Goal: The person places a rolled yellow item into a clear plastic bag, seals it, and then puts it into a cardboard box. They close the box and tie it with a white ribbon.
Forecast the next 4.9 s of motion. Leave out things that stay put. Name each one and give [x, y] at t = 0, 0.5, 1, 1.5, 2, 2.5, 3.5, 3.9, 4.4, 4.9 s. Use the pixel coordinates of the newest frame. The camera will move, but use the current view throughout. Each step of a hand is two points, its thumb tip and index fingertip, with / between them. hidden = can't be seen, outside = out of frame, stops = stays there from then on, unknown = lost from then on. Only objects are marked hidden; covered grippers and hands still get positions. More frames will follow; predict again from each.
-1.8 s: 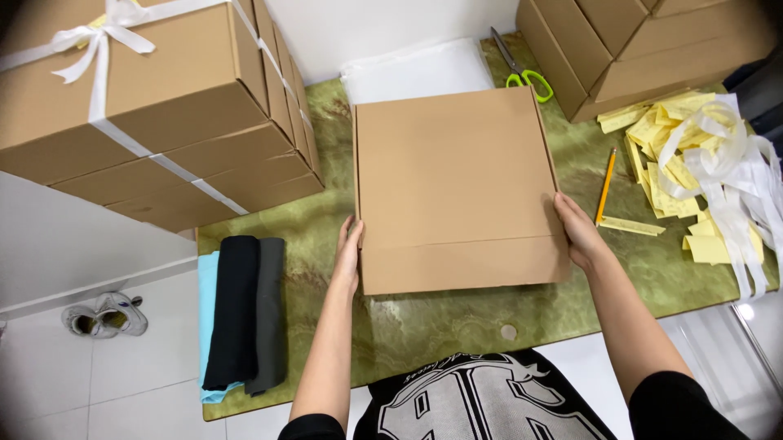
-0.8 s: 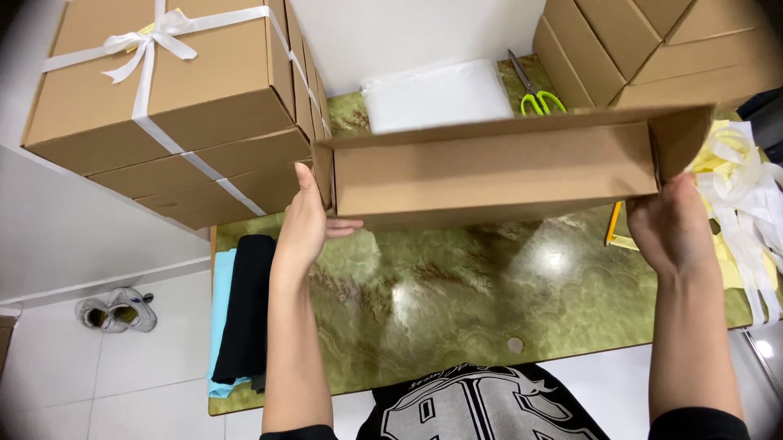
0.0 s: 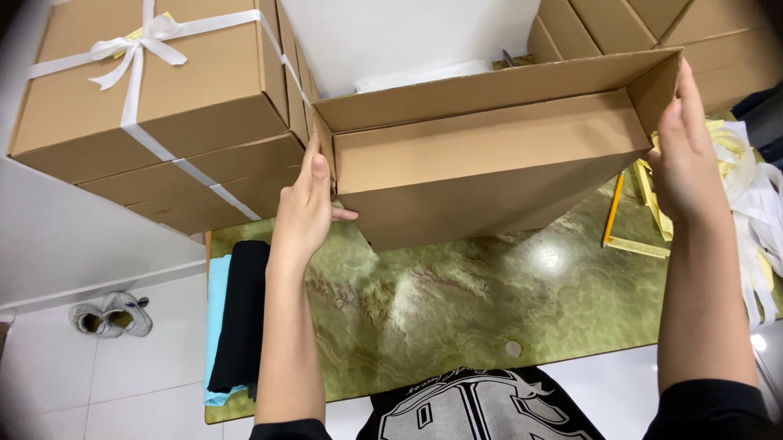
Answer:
brown cardboard mailer box: [492, 159] [483, 168] [499, 174] [530, 207] [484, 217] stops
long white ribbon: [740, 177] [740, 177] [740, 177] [740, 177] [740, 177] [740, 177] [738, 176] [730, 148] [716, 262] outside
left hand: [318, 158]/[318, 129] [350, 164]/[347, 153] [371, 171]/[337, 135] [407, 236]/[374, 179] [428, 258]/[401, 232] [572, 267]/[563, 243] [727, 187]/[718, 188] outside [781, 276]/[777, 285] outside
right hand: [676, 99]/[678, 59] [632, 124]/[630, 131] [653, 165]/[661, 152] [676, 231]/[694, 208] [602, 273]/[606, 272] [666, 257]/[663, 249] [717, 225]/[732, 214] [714, 221]/[717, 223] [745, 326]/[742, 333] [656, 401]/[650, 379]

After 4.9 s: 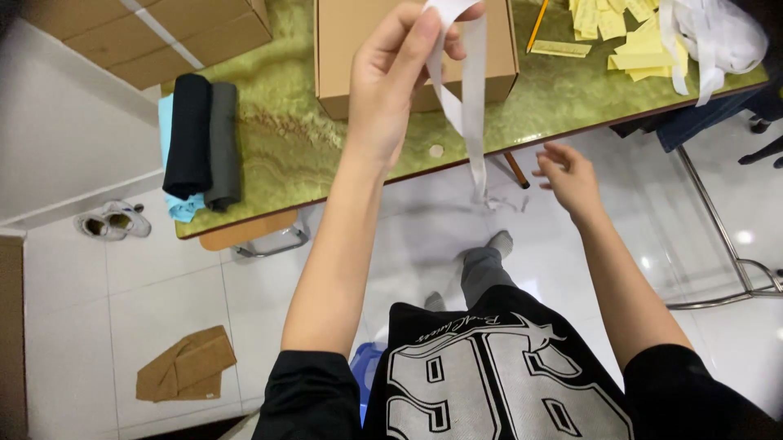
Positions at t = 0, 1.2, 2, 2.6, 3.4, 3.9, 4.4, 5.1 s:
long white ribbon: [472, 104] [477, 128] [450, 159] [431, 201] [468, 130] [449, 66] [415, 38] [407, 21]
left hand: [434, 17]/[445, 46] [404, 168]/[404, 180] [362, 195]/[359, 205] [401, 188]/[435, 197] [386, 151]/[384, 161] [357, 86]/[352, 99] [326, 41]/[324, 46] [309, 24]/[312, 33]
right hand: [542, 158]/[543, 146] [554, 82]/[586, 103] [526, 92]/[551, 124] [432, 165]/[461, 186] [546, 100]/[558, 113] [545, 48]/[545, 62] [514, 36]/[520, 41] [512, 14]/[514, 20]

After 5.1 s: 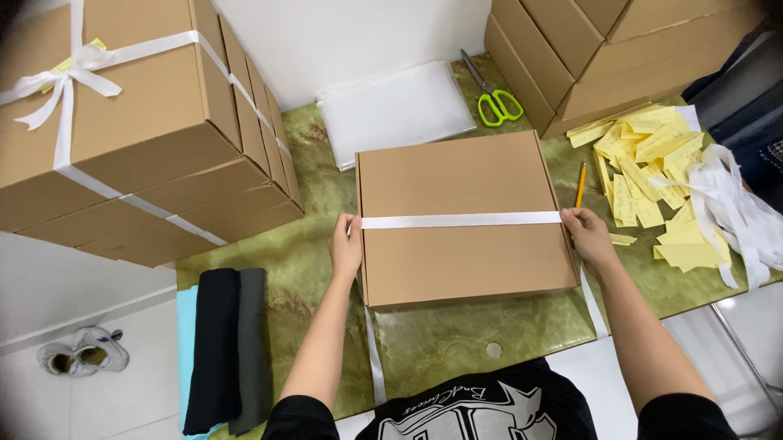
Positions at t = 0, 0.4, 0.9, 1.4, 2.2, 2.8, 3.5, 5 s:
brown cardboard mailer box: [462, 220] [467, 226] [459, 253] [478, 245] [487, 194] stops
long white ribbon: [462, 220] [463, 215] [456, 237] [344, 335] [369, 302] [522, 240] [465, 260] [473, 262]
left hand: [358, 219]/[359, 224] [357, 220]/[361, 224] [351, 238]/[358, 245] [329, 240]/[336, 244] [338, 234]/[349, 241] [400, 250]/[399, 243] [461, 252]/[458, 245] [472, 264]/[473, 250]
right hand: [563, 209]/[563, 212] [561, 201]/[558, 203] [556, 233]/[545, 241] [576, 231]/[567, 237] [578, 223]/[571, 231] [509, 240]/[504, 238] [466, 255]/[467, 267] [476, 263]/[480, 273]

